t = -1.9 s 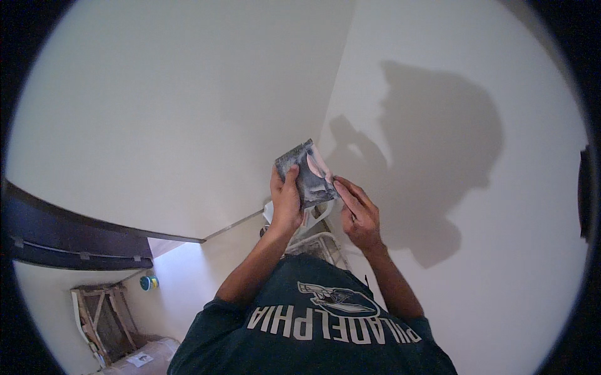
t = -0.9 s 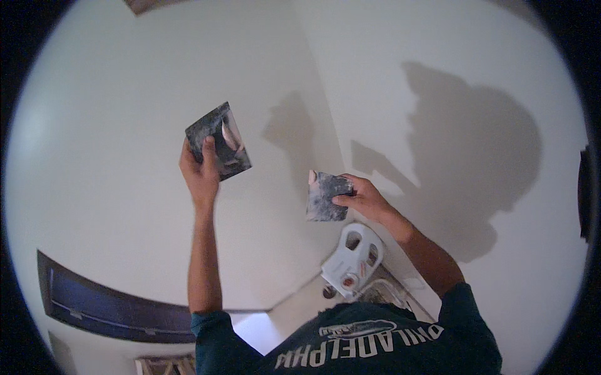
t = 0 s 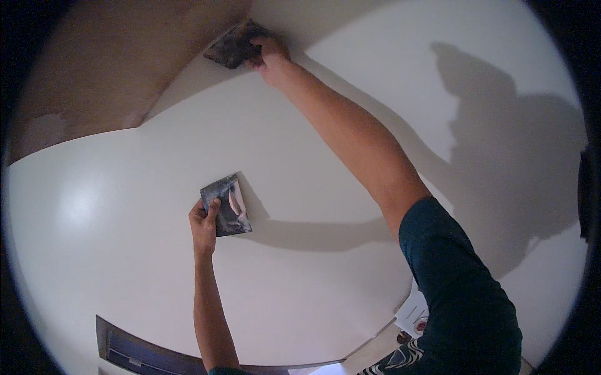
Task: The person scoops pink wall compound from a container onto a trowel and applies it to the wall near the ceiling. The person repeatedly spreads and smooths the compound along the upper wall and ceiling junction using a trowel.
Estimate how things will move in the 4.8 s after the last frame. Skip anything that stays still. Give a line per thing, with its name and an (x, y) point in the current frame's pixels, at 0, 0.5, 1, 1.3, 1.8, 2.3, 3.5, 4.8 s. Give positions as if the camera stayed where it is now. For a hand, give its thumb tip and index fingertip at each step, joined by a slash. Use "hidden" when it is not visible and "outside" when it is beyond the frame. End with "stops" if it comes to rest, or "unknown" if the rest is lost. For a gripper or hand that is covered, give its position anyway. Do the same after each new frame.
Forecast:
flat metal putty scraper: (237, 44) (231, 31) (242, 51) (229, 49) (243, 54) (226, 49) outside (238, 43)
right hand: (252, 39)/(252, 39) (245, 19)/(238, 19) (252, 42)/(250, 43) (239, 30)/(236, 30) (253, 43)/(249, 41) (235, 34)/(233, 33) outside (253, 26)/(243, 24)

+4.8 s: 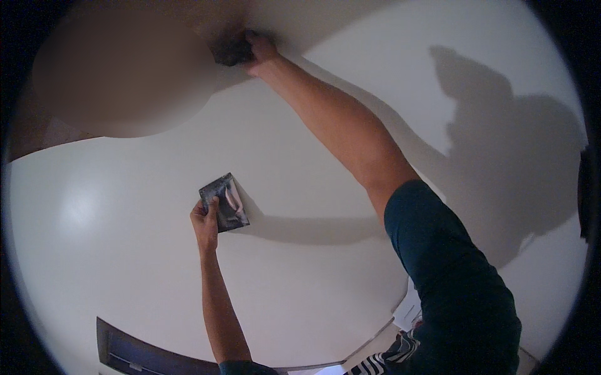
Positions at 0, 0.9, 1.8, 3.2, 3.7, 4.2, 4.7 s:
flat metal putty scraper: (224, 203) (225, 202) (237, 184) (395, 289) (414, 286) (418, 291) (396, 295)
flat metal putty scraper: (232, 48) outside outside (432, 286) (469, 303) hidden hidden
left hand: (214, 197)/(218, 198) (214, 195)/(219, 195) (217, 192)/(222, 191) (392, 277)/(400, 275) (412, 274)/(425, 266) (417, 271)/(409, 288) (399, 275)/(397, 287)
right hand: (246, 31)/(237, 29) outside outside (446, 297)/(437, 295) (470, 311)/(463, 303) unknown

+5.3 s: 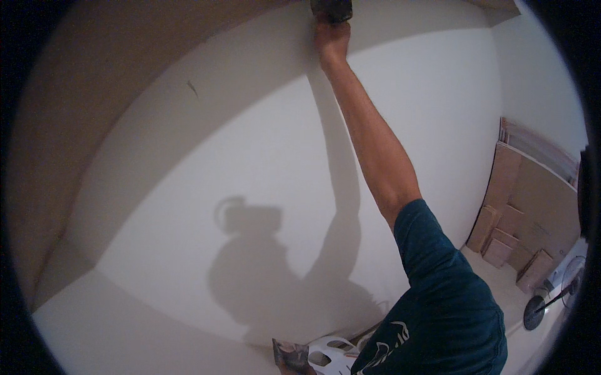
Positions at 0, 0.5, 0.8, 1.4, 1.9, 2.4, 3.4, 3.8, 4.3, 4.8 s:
flat metal putty scraper: (290, 354) (297, 347) (298, 349) (305, 357) (310, 336) (304, 339) (299, 344) (305, 335) (271, 269) (264, 277)
flat metal putty scraper: (332, 9) (334, 10) (322, 8) (286, 7) (358, 30) (346, 36) (269, 44) (250, 66) (288, 213) (313, 201)
left hand: (278, 349)/(280, 342) (288, 343)/(286, 333) (288, 345)/(286, 335) (283, 354)/(292, 360) (293, 328)/(305, 338) (290, 333)/(298, 343) (283, 337)/(294, 345) (290, 330)/(298, 334) (255, 276)/(257, 266) (248, 284)/(247, 277)
right hand: (318, 12)/(318, 18) (320, 14)/(323, 18) (306, 13)/(308, 17) (274, 21)/(277, 14) (343, 32)/(344, 29) (332, 29)/(333, 25) (261, 48)/(260, 44) (248, 78)/(249, 60) (279, 231)/(278, 224) (312, 213)/(308, 204)

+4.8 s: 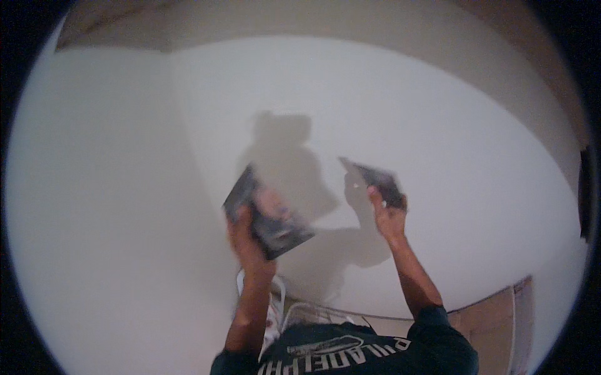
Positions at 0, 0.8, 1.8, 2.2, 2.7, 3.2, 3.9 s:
flat metal putty scraper: (266, 214) (229, 275) (234, 277) (236, 274) (223, 278) (214, 282) (220, 286)
flat metal putty scraper: (377, 181) (547, 93) (477, 48) (481, 54) (486, 49) (455, 15) (510, 63)
left hand: (242, 209)/(246, 198) (220, 264)/(220, 253) (229, 268)/(230, 257) (231, 266)/(231, 254) (216, 268)/(219, 258) (208, 272)/(208, 260) (216, 281)/(213, 265)
right hand: (367, 191)/(370, 178) (545, 83)/(544, 76) (462, 37)/(462, 39) (468, 48)/(469, 47) (474, 40)/(475, 40) (437, 10)/(441, 15) (500, 55)/(498, 54)

